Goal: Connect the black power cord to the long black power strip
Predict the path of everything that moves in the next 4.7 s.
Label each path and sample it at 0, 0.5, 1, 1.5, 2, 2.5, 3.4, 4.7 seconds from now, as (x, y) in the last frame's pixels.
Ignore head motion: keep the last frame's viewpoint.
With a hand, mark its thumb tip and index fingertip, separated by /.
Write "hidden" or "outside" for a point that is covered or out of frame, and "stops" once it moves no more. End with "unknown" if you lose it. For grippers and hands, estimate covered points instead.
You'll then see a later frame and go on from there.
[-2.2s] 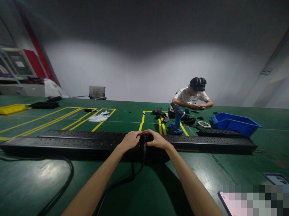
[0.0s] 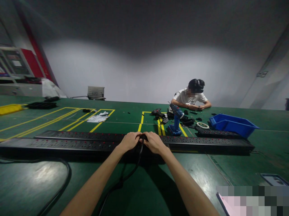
right hand: (143, 140)/(143, 135) (143, 137)/(142, 135) (145, 142)/(142, 136) (145, 140)/(143, 135) (142, 139)/(142, 136) (143, 143)/(142, 135) (141, 136)/(143, 136) (143, 133)/(144, 139)

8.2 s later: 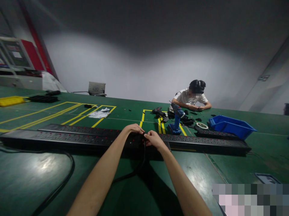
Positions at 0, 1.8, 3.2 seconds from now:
black power cord with plug: (142, 165) (139, 168) (128, 152)
right hand: (144, 133)/(148, 135) (147, 112)/(150, 119) (143, 82)/(151, 88)

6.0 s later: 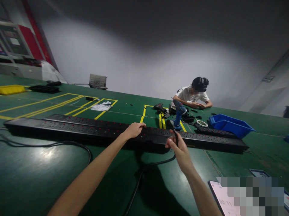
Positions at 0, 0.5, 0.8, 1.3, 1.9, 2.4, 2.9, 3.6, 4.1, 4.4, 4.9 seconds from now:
black power cord with plug: (160, 163) (154, 186) (154, 188) (154, 178) (136, 168) (137, 174) stops
long black power strip: (163, 133) (163, 133) (163, 133) (163, 133) (163, 133) (167, 133) (168, 133) (167, 132) (165, 133) (164, 133) (175, 135)
left hand: (142, 127)/(147, 127) (142, 127)/(146, 127) (142, 127)/(146, 127) (142, 127)/(146, 127) (142, 127)/(146, 127) (143, 127)/(147, 127) (145, 127)/(148, 125) (141, 125)/(141, 123) (141, 125)/(142, 124) stops
right hand: (169, 138)/(169, 131) (160, 164)/(156, 152) (154, 167)/(153, 148) (118, 210)/(120, 199) (94, 194)/(102, 185) (185, 125)/(184, 128) (181, 126)/(182, 131) (176, 125)/(177, 131) (176, 128)/(176, 131) (174, 128)/(173, 130) (139, 143)/(140, 142)

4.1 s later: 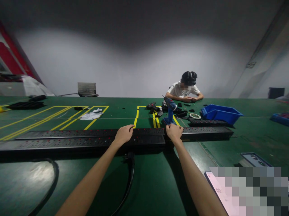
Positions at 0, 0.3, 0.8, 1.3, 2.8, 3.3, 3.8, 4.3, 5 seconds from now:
black power cord with plug: (131, 180) (131, 180) (131, 180) (137, 184) (140, 165) (138, 164) (136, 166) (134, 165) (133, 163)
long black power strip: (158, 131) (157, 132) (165, 133) stops
right hand: (169, 125)/(170, 128) (167, 126)/(166, 127) (130, 147)/(131, 146) (132, 161)/(130, 154) (140, 126)/(140, 125) (141, 128)/(142, 127) (140, 128)/(143, 126) (138, 126)/(141, 125) (137, 125)/(140, 126)

